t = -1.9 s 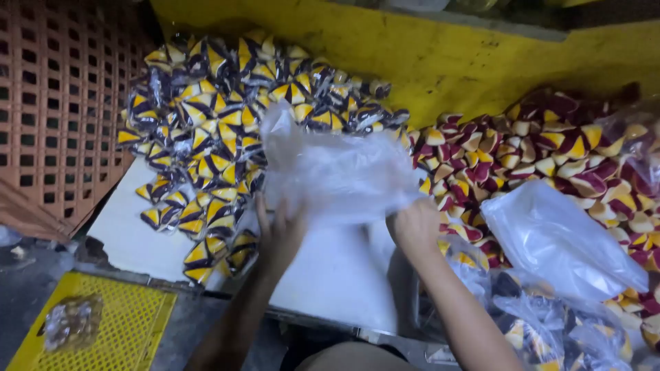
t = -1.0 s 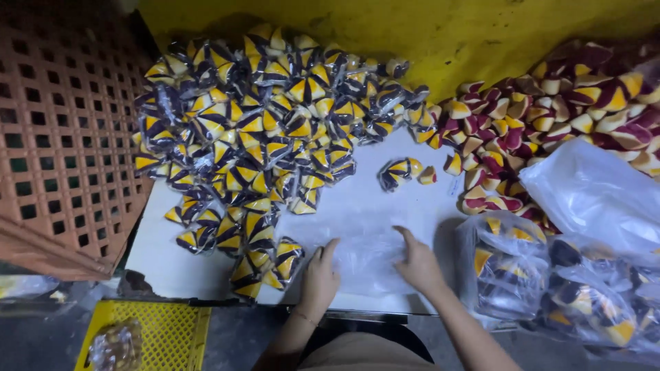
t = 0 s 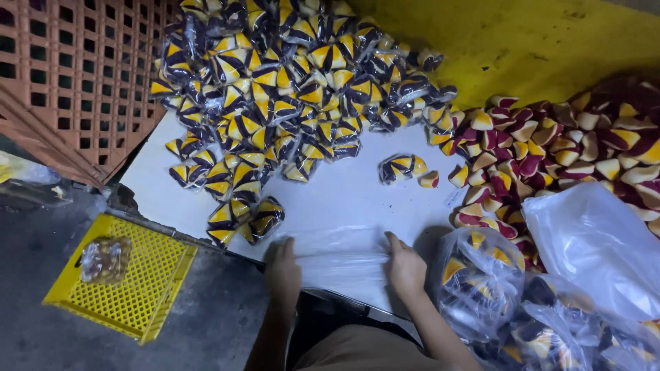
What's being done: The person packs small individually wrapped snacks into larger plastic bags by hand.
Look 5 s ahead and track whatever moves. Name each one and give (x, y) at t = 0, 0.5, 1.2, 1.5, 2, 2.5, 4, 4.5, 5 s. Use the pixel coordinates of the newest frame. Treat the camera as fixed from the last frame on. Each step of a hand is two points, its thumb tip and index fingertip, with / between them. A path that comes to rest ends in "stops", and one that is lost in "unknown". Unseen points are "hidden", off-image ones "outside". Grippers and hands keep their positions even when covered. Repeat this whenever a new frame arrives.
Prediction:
clear plastic bag: (342, 262) (353, 277) (359, 204) (358, 223) (344, 233) (343, 217) (252, 236) (215, 237) (270, 240)
wrapped purple and yellow snack pack: (401, 167) (401, 167) (401, 167) (401, 167) (378, 183) (357, 229) hidden hidden hidden
wrapped purple and yellow snack pack: hidden hidden hidden hidden hidden hidden (308, 156) (339, 191) (254, 227)
left hand: (285, 261)/(293, 238) (311, 252)/(327, 251) (330, 206)/(325, 186) (316, 213)/(324, 199) (314, 199)/(319, 203) (333, 178)/(317, 176) (208, 206)/(210, 211) (209, 191)/(201, 205) (233, 204)/(269, 197)
right hand: (398, 262)/(388, 235) (394, 268)/(388, 264) (389, 218)/(394, 206) (390, 196)/(393, 192) (385, 172)/(402, 167) (358, 250)/(343, 239) (225, 252)/(223, 232) (362, 193)/(369, 180) (270, 264)/(267, 254)

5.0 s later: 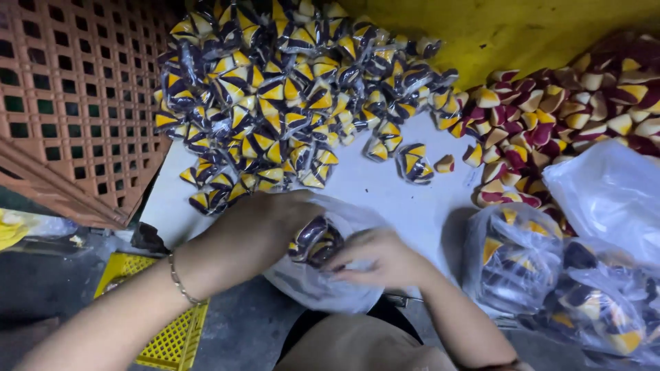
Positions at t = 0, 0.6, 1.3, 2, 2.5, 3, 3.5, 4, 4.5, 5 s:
clear plastic bag: (330, 258) (414, 269) (376, 233) (360, 303) (284, 351) (280, 352) (248, 359) (240, 347) (353, 273) (333, 239)
wrapped purple and yellow snack pack: (415, 163) (497, 277) hidden hidden hidden hidden hidden hidden hidden hidden
wrapped purple and yellow snack pack: hidden hidden (319, 167) (319, 167) (291, 190) (286, 363) hidden hidden hidden hidden
wrapped purple and yellow snack pack: hidden hidden hidden hidden (286, 265) (286, 265) (241, 369) hidden hidden hidden
wrapped purple and yellow snack pack: hidden hidden hidden hidden (252, 263) (252, 263) (252, 263) (288, 247) (351, 264) hidden
left hand: (289, 230)/(323, 216) (396, 232)/(412, 238) (337, 205)/(355, 198) (323, 267)/(337, 256) (222, 327)/(228, 295) (207, 348)/(193, 308) (191, 347)/(174, 304) (211, 319)/(187, 270) (335, 250)/(345, 209) (290, 207)/(303, 194)
right hand: (332, 281)/(326, 271) (489, 258)/(483, 224) (380, 154)/(374, 134) (442, 321)/(418, 320) (284, 206)/(294, 169) (298, 290)/(294, 286) (249, 367)/(218, 370) (292, 261)/(295, 242) (350, 283)/(336, 288) (333, 171)/(311, 170)

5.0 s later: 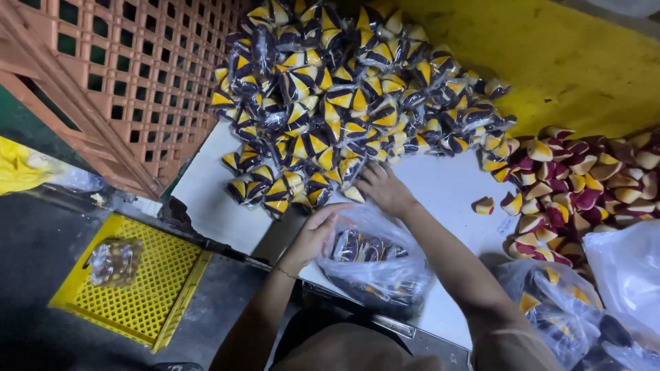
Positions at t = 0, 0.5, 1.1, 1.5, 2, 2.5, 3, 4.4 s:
clear plastic bag: (373, 260) (385, 257) (399, 269) (392, 275) (383, 262) (380, 277) (390, 281) (405, 294)
wrapped purple and yellow snack pack: (357, 183) (390, 262) hidden hidden hidden hidden hidden hidden
left hand: (336, 217)/(351, 207) (328, 237)/(360, 215) (352, 263)/(360, 229) (342, 268)/(356, 240) (361, 289)/(355, 283) (338, 258)/(325, 272) (358, 267)/(337, 275) (394, 246)/(400, 238)
right hand: (375, 188)/(354, 182) (412, 269)/(388, 263) (475, 109)/(485, 101) (449, 308)/(383, 275) (408, 248)/(409, 247) (442, 266)/(433, 264) (439, 243)/(426, 264) (406, 274)/(400, 259)

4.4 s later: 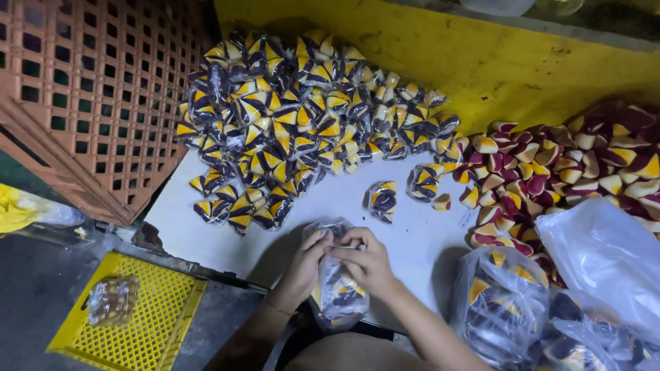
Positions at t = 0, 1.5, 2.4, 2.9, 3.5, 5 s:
clear plastic bag: (338, 278) (359, 283) (417, 289) (452, 297) (446, 291) (446, 291)
clear plastic bag: hidden hidden hidden (615, 246) outside (325, 233)
left hand: (331, 237)/(340, 230) (377, 285)/(376, 284) (397, 270)/(402, 263) (514, 251)/(519, 233) (626, 250)/(628, 220) (274, 211)/(282, 211)
right hand: (337, 259)/(330, 246) (388, 289)/(392, 299) (466, 266)/(476, 265) (648, 211)/(644, 219) outside (407, 230)/(406, 235)

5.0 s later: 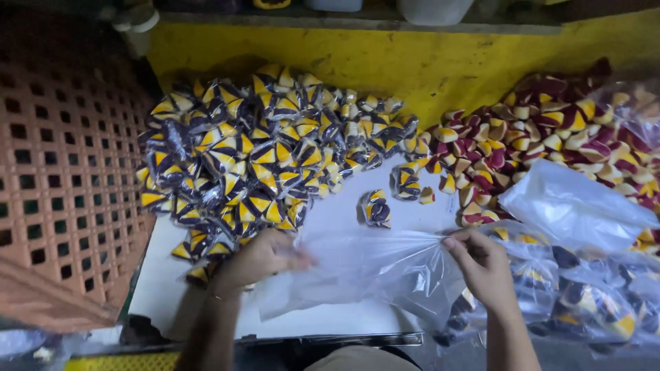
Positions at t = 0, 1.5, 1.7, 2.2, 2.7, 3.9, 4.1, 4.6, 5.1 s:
clear plastic bag: (366, 270) (350, 320) (371, 308) (362, 198) (348, 242) (323, 314) (328, 321) (341, 302) (347, 298)
wrapped purple and yellow snack pack: (406, 181) (406, 181) (406, 181) (406, 181) (406, 181) (406, 181) (406, 181) (406, 181) (399, 170)
left hand: (309, 265)/(315, 261) (340, 310)/(346, 323) (326, 308)/(325, 317) (318, 251)/(317, 214) (323, 296)/(328, 263) (263, 303)/(269, 288) (280, 311)/(310, 300) (303, 275)/(317, 258) (314, 268)/(322, 264)
right hand: (440, 243)/(439, 247) (376, 276)/(378, 290) (417, 262)/(413, 270) (384, 242)/(404, 244) (390, 273)/(399, 279) (377, 300)/(352, 285) (376, 307)/(356, 309) (372, 313)/(372, 301) (388, 169)/(408, 173)

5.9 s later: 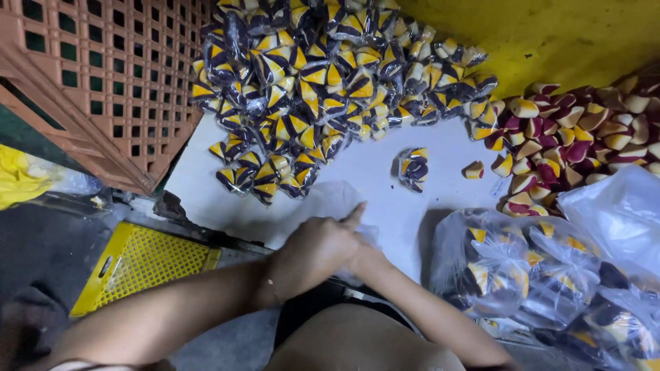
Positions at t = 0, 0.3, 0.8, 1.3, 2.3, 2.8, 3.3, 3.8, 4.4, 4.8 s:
clear plastic bag: (335, 227) (293, 247) (203, 221) (195, 209) (251, 242) (347, 257) (330, 225) (330, 228) (276, 231) (270, 225)
wrapped purple and yellow snack pack: (412, 168) (412, 161) (328, 249) hidden hidden hidden hidden hidden hidden hidden
wrapped purple and yellow snack pack: hidden hidden hidden hidden (369, 166) (369, 166) (370, 163) (351, 249) hidden hidden
wrapped purple and yellow snack pack: hidden hidden hidden hidden (330, 151) (330, 151) (330, 151) (330, 151) (349, 165) (284, 238)
left hand: (344, 239)/(345, 245) (278, 220)/(286, 220) (199, 189)/(199, 198) (166, 177)/(183, 190) (209, 210)/(238, 204) (320, 239)/(342, 230) (293, 198)/(306, 189) (290, 189)/(312, 186) (252, 175)/(275, 169) (234, 174)/(260, 165)
right hand: (340, 256)/(334, 248) (379, 171)/(391, 168) (283, 239)/(288, 214) (255, 131)/(274, 112) (302, 192)/(282, 174) (333, 258)/(319, 244) (365, 179)/(367, 153) (364, 261)/(364, 258) (360, 165)/(368, 149) (289, 224)/(282, 228)

